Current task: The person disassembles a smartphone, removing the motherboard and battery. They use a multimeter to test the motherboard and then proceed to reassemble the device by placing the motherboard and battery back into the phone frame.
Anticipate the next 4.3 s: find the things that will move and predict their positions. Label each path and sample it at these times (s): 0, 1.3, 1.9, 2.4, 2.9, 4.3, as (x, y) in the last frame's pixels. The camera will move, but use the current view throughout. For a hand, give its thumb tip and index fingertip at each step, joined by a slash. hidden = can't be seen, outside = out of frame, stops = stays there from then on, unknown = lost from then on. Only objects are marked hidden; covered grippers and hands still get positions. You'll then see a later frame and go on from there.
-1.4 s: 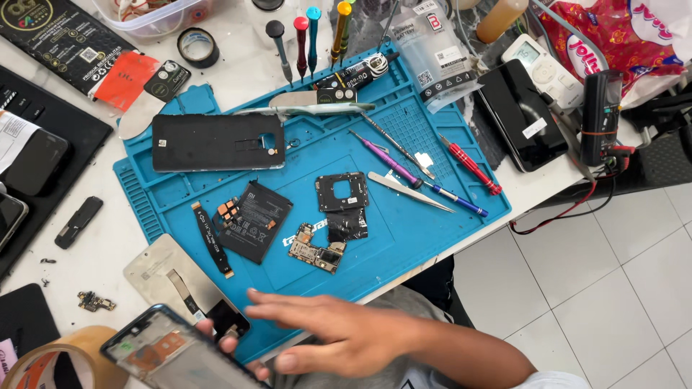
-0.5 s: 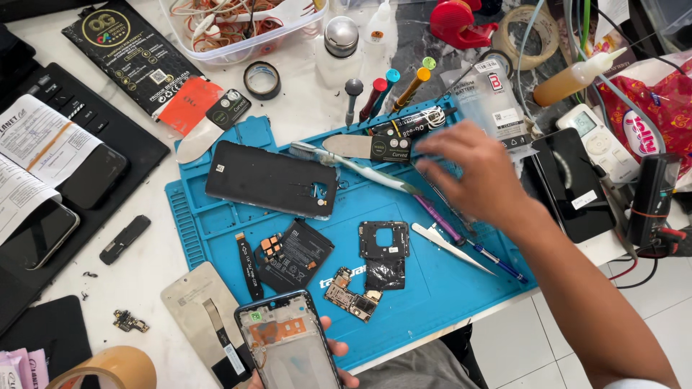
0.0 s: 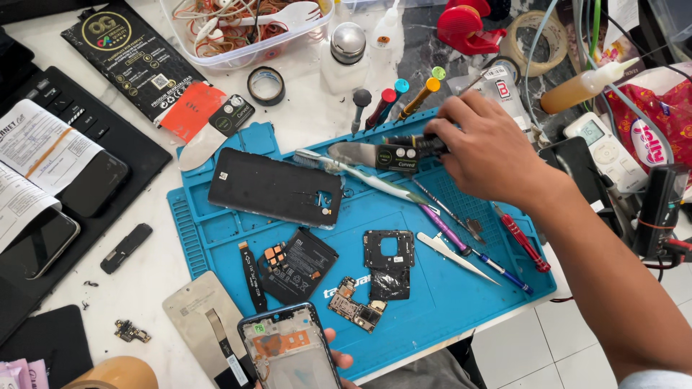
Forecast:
smartphone frame: (292, 354) (294, 358) (303, 361) (322, 365) outside outside
black glue tube: (416, 144) (417, 148) (438, 142) (436, 148) stops
flat metal pry blade with black label: (374, 156) (394, 134) (399, 139) stops
tiny camera module: hidden hidden hidden (409, 245) outside (392, 313)
left hand: (258, 348)/(332, 334) (262, 337)/(337, 339) (265, 357)/(339, 327) outside/(336, 314) outside/(392, 380) outside/(320, 357)
right hand: (446, 155)/(432, 130) (437, 138)/(435, 125) (393, 171)/(397, 172) (412, 246)/(418, 242) outside (394, 314)/(396, 312)

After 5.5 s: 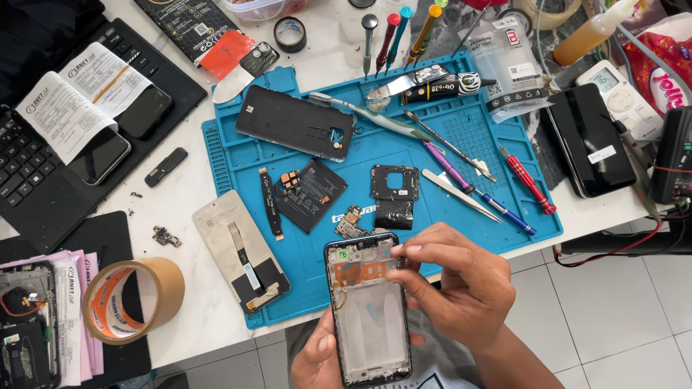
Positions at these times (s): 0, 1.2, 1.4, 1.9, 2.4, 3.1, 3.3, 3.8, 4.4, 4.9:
smartphone frame: (368, 310) (371, 317) (370, 314) (370, 311) (365, 312) (368, 314) (372, 319) (358, 311) (312, 295) (299, 294)
tiny camera module: (398, 257) (373, 246) (371, 239) (369, 241) (370, 239) (377, 240) (380, 248) hidden hidden hidden
left hand: (332, 329)/(383, 272) (348, 345)/(370, 277) (346, 341)/(366, 272) (347, 333)/(368, 270) (338, 328)/(364, 269) (346, 345)/(375, 272) (353, 358)/(381, 279) (332, 330)/(361, 267) (265, 311)/(314, 250) (259, 316)/(299, 255)
right hand: (389, 274)/(412, 254) (372, 256)/(371, 248) (375, 248)/(369, 244) (376, 245)/(371, 251) (397, 253)/(371, 247) (383, 240)/(380, 243) (386, 251)/(384, 241) (396, 228)/(389, 212) (399, 205)/(396, 178) (365, 251)/(385, 218)

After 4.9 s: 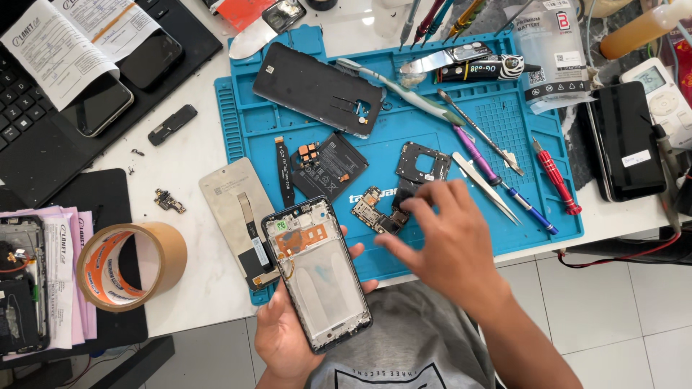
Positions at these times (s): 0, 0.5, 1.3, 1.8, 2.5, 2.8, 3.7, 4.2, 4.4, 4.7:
smartphone frame: (317, 274) (324, 278) (334, 277) (336, 277) (358, 275) (372, 280) (386, 290) (387, 289) (384, 286) (381, 284)
phone motherboard: (377, 214) (381, 219) (391, 216) (402, 206) (427, 236) (379, 252) (402, 249) (393, 248) (388, 247) (383, 247)
left hand: (274, 295)/(317, 233) (284, 299)/(328, 233) (298, 294)/(335, 229) (300, 293)/(336, 230) (330, 293)/(360, 232) (349, 294)/(363, 243) (364, 301)/(392, 248) (368, 300)/(391, 247) (367, 299)/(388, 245) (365, 299)/(385, 245)
right hand: (383, 235)/(408, 202) (390, 237)/(406, 209) (386, 231)/(392, 207) (397, 228)/(421, 186) (428, 234)/(456, 232) (361, 263)/(385, 259) (425, 250)/(435, 239) (408, 240)/(413, 228) (405, 241)/(410, 228) (401, 240)/(407, 226)

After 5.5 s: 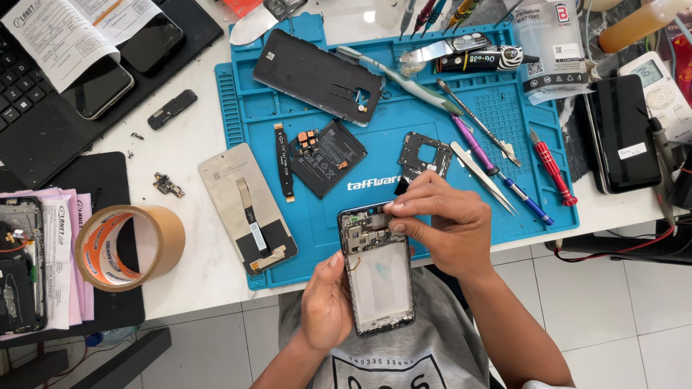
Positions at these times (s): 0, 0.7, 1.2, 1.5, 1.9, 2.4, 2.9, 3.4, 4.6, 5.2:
smartphone frame: (376, 269) (376, 270) (377, 277) (372, 276) (372, 271) (373, 268) (374, 271) (373, 270) (427, 261) (429, 263)
phone motherboard: (370, 231) (371, 232) (375, 239) (370, 239) (370, 237) (371, 232) (372, 231) (370, 232) (436, 222) (439, 222)
gray charging cable: hidden hidden hidden hidden hidden hidden hidden hidden outside (681, 221)
left hand: (338, 253)/(371, 244) (347, 252)/(366, 229) (355, 249)/(376, 245) (350, 244)/(370, 244) (349, 243)/(358, 261) (352, 234)/(370, 234) (354, 231)/(373, 230) (345, 235)/(359, 238) (429, 217)/(428, 209) (431, 217)/(436, 217)
right hand: (388, 226)/(394, 212) (404, 226)/(408, 194) (392, 241)/(401, 219) (389, 241)/(397, 218) (397, 233)/(406, 233) (397, 224)/(406, 231) (394, 222)/(402, 229) (392, 222)/(405, 228) outside/(688, 300) (669, 229)/(677, 223)

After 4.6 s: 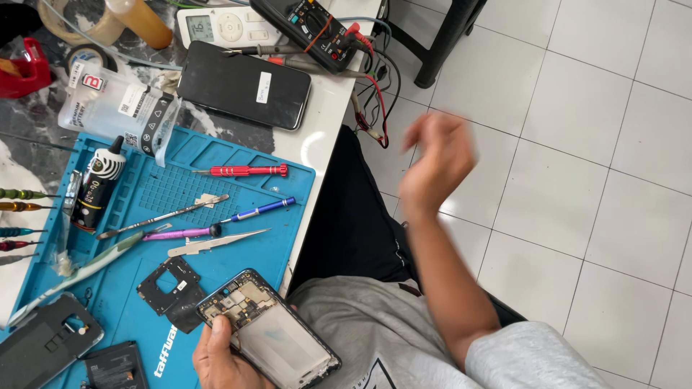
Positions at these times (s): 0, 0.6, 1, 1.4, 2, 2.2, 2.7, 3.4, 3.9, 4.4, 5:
smartphone frame: (269, 331) (270, 331) (269, 328) (271, 328) (277, 324) (274, 325) (153, 127) (176, 116) (181, 119) stops
phone motherboard: (239, 301) (239, 300) (237, 298) (241, 299) (248, 296) (246, 296) (106, 72) (155, 65) (159, 71) stops
gray charging cable: (381, 32) (387, 42) (390, 53) (398, 106) (418, 125) (421, 128) (381, 108) (421, 81) (428, 83) (426, 78) (422, 77)
left hand: (218, 320)/(226, 299) (221, 315)/(236, 297) (219, 317)/(222, 297) (221, 314)/(234, 293) (225, 314)/(223, 305) (221, 311)/(235, 294) (89, 106)/(141, 85) (130, 68)/(147, 73) (141, 73)/(158, 80) stops
right hand: (429, 122)/(417, 131) (386, 61)/(383, 52) (396, 72)/(397, 55) (402, 148)/(400, 148) (450, 198)/(456, 174) (443, 218)/(436, 219) (338, 122)/(335, 109) (329, 107)/(333, 108) stops

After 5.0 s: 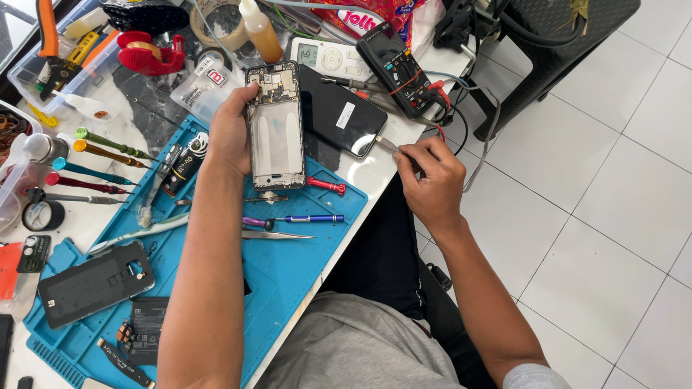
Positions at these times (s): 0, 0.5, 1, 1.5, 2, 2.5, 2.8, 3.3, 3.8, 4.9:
smartphone frame: (275, 126) (277, 136) (268, 134) (230, 330) (247, 357) (223, 368) (222, 372) (214, 375) outside outside
phone motherboard: (272, 84) (280, 95) (263, 88) (202, 293) (220, 336) (197, 340) (198, 342) (189, 348) (200, 363) (183, 384)
gray charging cable: (490, 138) (494, 134) (493, 125) (467, 167) stops
left hand: (259, 83)/(268, 87) (266, 87)/(276, 95) (244, 84)/(254, 92) (170, 307)/(180, 297) (215, 350)/(225, 349) (192, 355)/(211, 342) (182, 364)/(204, 341) (180, 370)/(198, 346) (188, 379)/(205, 386) outside/(186, 368)
right hand: (399, 149)/(399, 149) (396, 144)/(396, 145) (401, 150)/(414, 139) (375, 229)/(373, 221) (215, 341)/(223, 332) (198, 339)/(200, 333) (207, 339)/(210, 331) (198, 347)/(200, 335) (202, 273)/(191, 267) (148, 337)/(136, 339)

